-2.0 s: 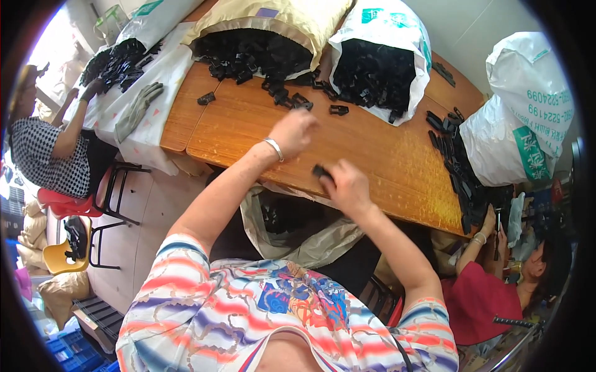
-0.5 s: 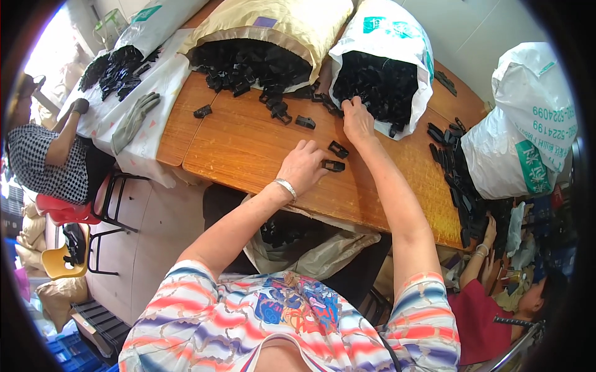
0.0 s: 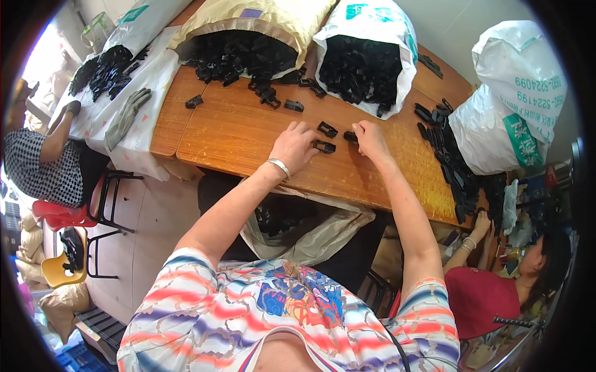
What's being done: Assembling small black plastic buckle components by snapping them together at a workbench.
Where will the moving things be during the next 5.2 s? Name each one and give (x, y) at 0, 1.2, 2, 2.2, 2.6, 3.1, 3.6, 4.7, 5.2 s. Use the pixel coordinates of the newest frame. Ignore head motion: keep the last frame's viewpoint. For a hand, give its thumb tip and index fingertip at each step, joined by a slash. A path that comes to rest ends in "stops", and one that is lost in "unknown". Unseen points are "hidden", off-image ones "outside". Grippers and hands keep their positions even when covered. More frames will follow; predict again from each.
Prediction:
black plastic buckle insert: (351, 138) (324, 146) hidden hidden hidden hidden hidden hidden hidden
black plastic buckle frame: (327, 129) (327, 129) (327, 133) (330, 136) (329, 135) (330, 139) (323, 154) (318, 152) (310, 197)
black plastic buckle insert: hidden hidden hidden hidden hidden hidden (340, 127) (323, 153) (314, 198)
left hand: (314, 149)/(316, 139) (314, 149)/(316, 139) (319, 138)/(320, 126) (320, 139)/(323, 127) (320, 139)/(323, 128) (320, 141)/(323, 130) (314, 157)/(317, 146) (314, 155)/(314, 144) (295, 138)/(304, 131)
right hand: (352, 123)/(352, 132) (326, 156)/(326, 147) (362, 132)/(365, 128) (382, 106)/(384, 91) (368, 106)/(375, 81) (353, 124)/(359, 97) (348, 129)/(343, 124) (328, 159)/(327, 147) (314, 205)/(313, 192)

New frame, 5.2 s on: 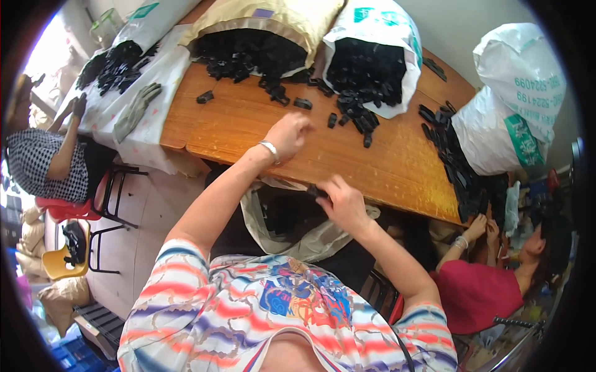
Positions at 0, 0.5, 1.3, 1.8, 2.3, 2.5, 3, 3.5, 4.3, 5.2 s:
black plastic buckle frame: (303, 103) (316, 117) (326, 144) (325, 145) (320, 144) (321, 151) (318, 177) hidden hidden hidden
black plastic buckle insert: (367, 140) (365, 139) (357, 150) (332, 147) hidden hidden hidden hidden hidden hidden
black plastic buckle insert: (332, 120) (332, 120) (332, 120) (332, 120) (332, 120) (332, 120) (332, 120) (330, 123) (343, 142) (313, 145)
left hand: (301, 134)/(310, 129) (308, 111)/(316, 106) (318, 146)/(316, 134) (319, 149)/(318, 138) (319, 150)/(317, 139) (318, 153)/(317, 141) (289, 112)/(282, 105) (306, 151)/(313, 133) (307, 150)/(309, 137) (306, 148)/(308, 139)
right hand: (320, 200)/(319, 187) (358, 143)/(367, 129) (356, 156)/(362, 149) (333, 151)/(336, 147) (328, 156)/(327, 134) (329, 159)/(328, 138) (321, 184)/(319, 171) (341, 128)/(332, 118) (343, 147)/(347, 139) (319, 157)/(324, 145)

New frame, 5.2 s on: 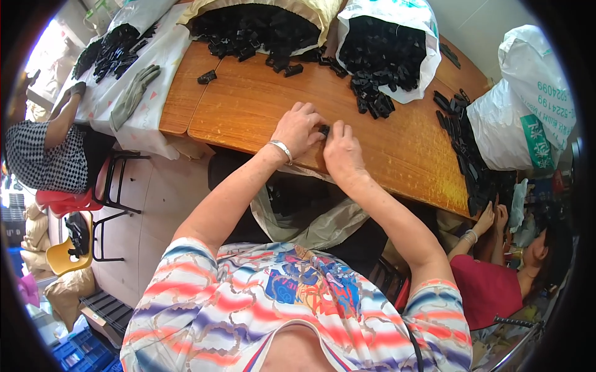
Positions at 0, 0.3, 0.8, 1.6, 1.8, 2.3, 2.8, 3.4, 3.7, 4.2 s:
black plastic buckle frame: (324, 130) (324, 165) hidden hidden hidden hidden hidden hidden hidden hidden
black plastic buckle insert: (327, 131) (326, 167) hidden hidden hidden hidden hidden hidden hidden hidden
black plastic buckle frame: (293, 70) (293, 70) (305, 92) (325, 130) (324, 130) (326, 136) (326, 134) hidden hidden hidden
black plastic buckle insert: hidden hidden hidden (362, 139) (366, 144) (336, 135) hidden hidden hidden hidden
black plastic buckle frame: hidden hidden hidden hidden hidden hidden hidden (281, 64) (305, 87) (334, 124)
left hand: (319, 134)/(322, 124) (311, 137)/(323, 131) (297, 73)/(298, 74) (317, 135)/(318, 121) (313, 133)/(314, 120) (319, 140)/(319, 130) (319, 138)/(319, 128) (285, 69)/(279, 61) (299, 90)/(298, 84) (324, 125)/(325, 120)
right hand: (333, 143)/(338, 131) (329, 172)/(333, 163) (357, 125)/(359, 121) (365, 123)/(363, 135) (368, 132)/(380, 136) (338, 139)/(337, 128) (334, 146)/(333, 130) (320, 199)/(321, 190) (373, 128)/(375, 124) (367, 111)/(376, 107)

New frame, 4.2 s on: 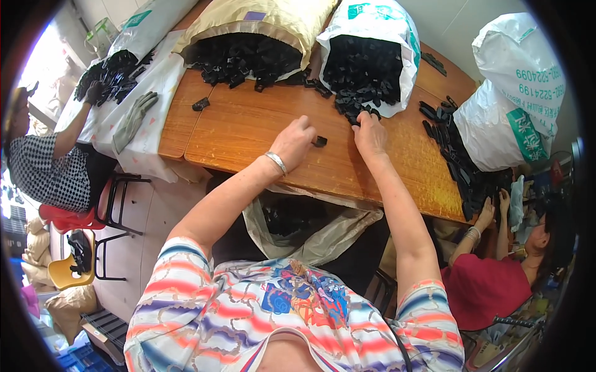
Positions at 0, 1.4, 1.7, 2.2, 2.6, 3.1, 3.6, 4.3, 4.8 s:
black plastic buckle frame: (319, 141) (315, 146) (307, 200) hidden hidden hidden hidden hidden hidden
black plastic buckle frame: hidden hidden hidden (294, 98) (308, 106) (320, 132) (322, 147) (317, 146) (313, 148)
black plastic buckle insert: hidden hidden hidden (367, 124) (359, 122) (354, 131) (350, 140) (333, 146) (320, 148)
left hand: (311, 143)/(311, 138) (311, 150)/(314, 141) (281, 123)/(288, 112) (287, 102)/(286, 94) (303, 111)/(301, 108) (324, 137)/(319, 126) (322, 152)/(316, 139) (315, 155)/(314, 141) (312, 154)/(311, 142)
right hand: (352, 126)/(360, 121) (325, 155)/(325, 150) (314, 205)/(313, 192) (369, 132)/(370, 120) (358, 126)/(360, 117) (350, 135)/(356, 126) (346, 146)/(354, 140) (332, 151)/(335, 143) (325, 153)/(323, 146)

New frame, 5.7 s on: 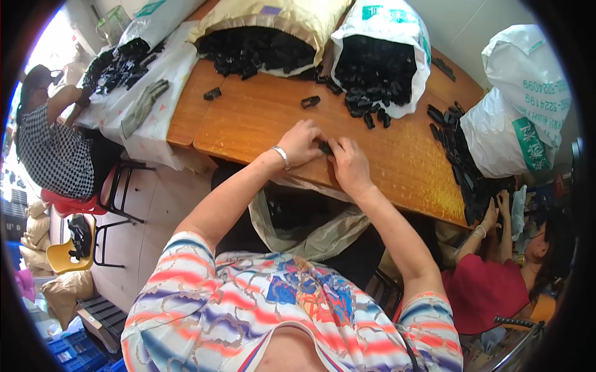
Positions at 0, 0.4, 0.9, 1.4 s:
black plastic buckle frame: (310, 101) (308, 101) (330, 136) (331, 135)
black plastic buckle insert: hidden hidden (361, 117) (353, 132)
left hand: (318, 150)/(322, 139) (307, 106)/(303, 97) (324, 140)/(325, 130) (319, 139)/(321, 127)
right hand: (332, 157)/(331, 141) (318, 201)/(319, 191) (355, 122)/(364, 116) (363, 135)/(357, 123)

